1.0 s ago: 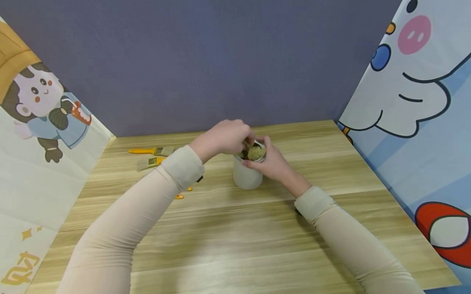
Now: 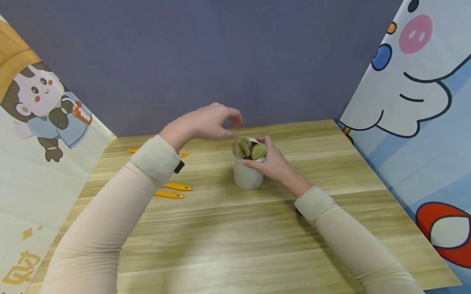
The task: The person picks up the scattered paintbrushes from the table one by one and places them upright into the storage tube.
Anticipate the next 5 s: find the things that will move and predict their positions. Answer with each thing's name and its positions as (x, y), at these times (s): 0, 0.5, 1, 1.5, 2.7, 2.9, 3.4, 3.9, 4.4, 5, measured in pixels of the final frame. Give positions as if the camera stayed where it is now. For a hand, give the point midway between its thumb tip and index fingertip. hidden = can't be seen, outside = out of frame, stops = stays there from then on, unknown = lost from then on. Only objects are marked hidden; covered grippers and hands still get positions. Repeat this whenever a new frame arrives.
yellow-handled paintbrush: (169, 185) (169, 185) (169, 185) (165, 184) (177, 171) (177, 165) (187, 136) (229, 96) (251, 116) (257, 132)
left hand: (240, 132) (183, 141) (159, 172) (153, 183) (165, 171) (168, 162) (183, 130) (224, 89) (252, 109) (258, 129)

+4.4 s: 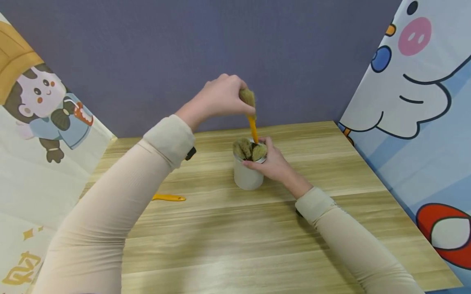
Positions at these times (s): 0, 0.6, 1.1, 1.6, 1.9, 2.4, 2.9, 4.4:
yellow-handled paintbrush: (251, 117) (257, 133) (256, 135) (256, 135) (255, 134) (254, 138) stops
left hand: (252, 110) (258, 130) (259, 139) (259, 143) (259, 141) (243, 116) (194, 116) (155, 164)

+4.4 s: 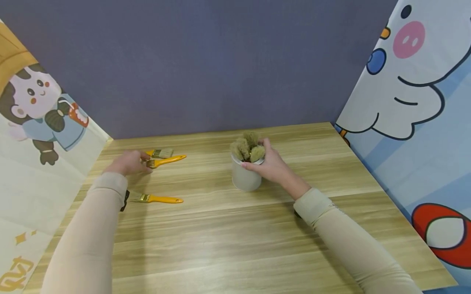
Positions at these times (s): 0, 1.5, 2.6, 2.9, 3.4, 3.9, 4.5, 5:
yellow-handled paintbrush: (162, 162) (161, 159) (198, 101) (215, 96) (236, 107) (244, 125) (249, 132) (249, 135)
left hand: (151, 166) (149, 160) (189, 96) (209, 90) (234, 101) (246, 120) (255, 127) (254, 134)

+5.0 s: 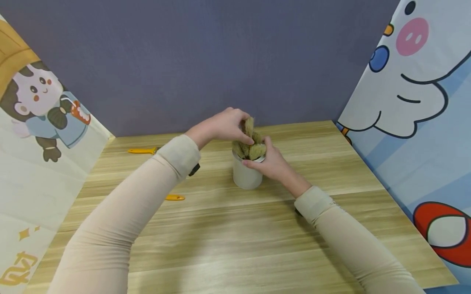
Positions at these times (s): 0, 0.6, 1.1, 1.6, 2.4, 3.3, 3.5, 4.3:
yellow-handled paintbrush: (249, 134) (251, 131) (251, 136) (251, 141) (250, 142) (250, 143) (251, 144) hidden
left hand: (255, 133) (259, 130) (257, 138) (258, 137) (258, 138) (257, 138) (261, 139) (179, 130)

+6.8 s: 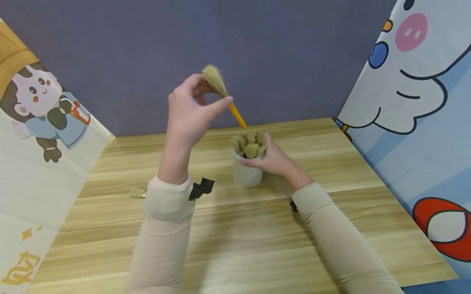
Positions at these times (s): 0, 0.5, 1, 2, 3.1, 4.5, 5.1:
yellow-handled paintbrush: (227, 100) (244, 108) (250, 116) (252, 134) (249, 137) hidden hidden
yellow-handled paintbrush: (140, 194) (140, 194) (140, 194) (140, 194) (140, 194) (157, 194) (156, 195)
left hand: (227, 90) (246, 97) (252, 104) (259, 121) (261, 128) (146, 196) (146, 198)

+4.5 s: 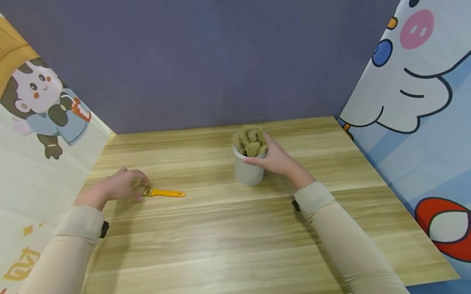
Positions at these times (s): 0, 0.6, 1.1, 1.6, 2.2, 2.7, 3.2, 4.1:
yellow-handled paintbrush: (158, 193) (157, 193) (158, 193) (157, 193) (158, 192) (161, 191) (173, 161) (233, 135)
left hand: (147, 194) (147, 195) (148, 195) (149, 195) (148, 195) (149, 195) (170, 159) (232, 131)

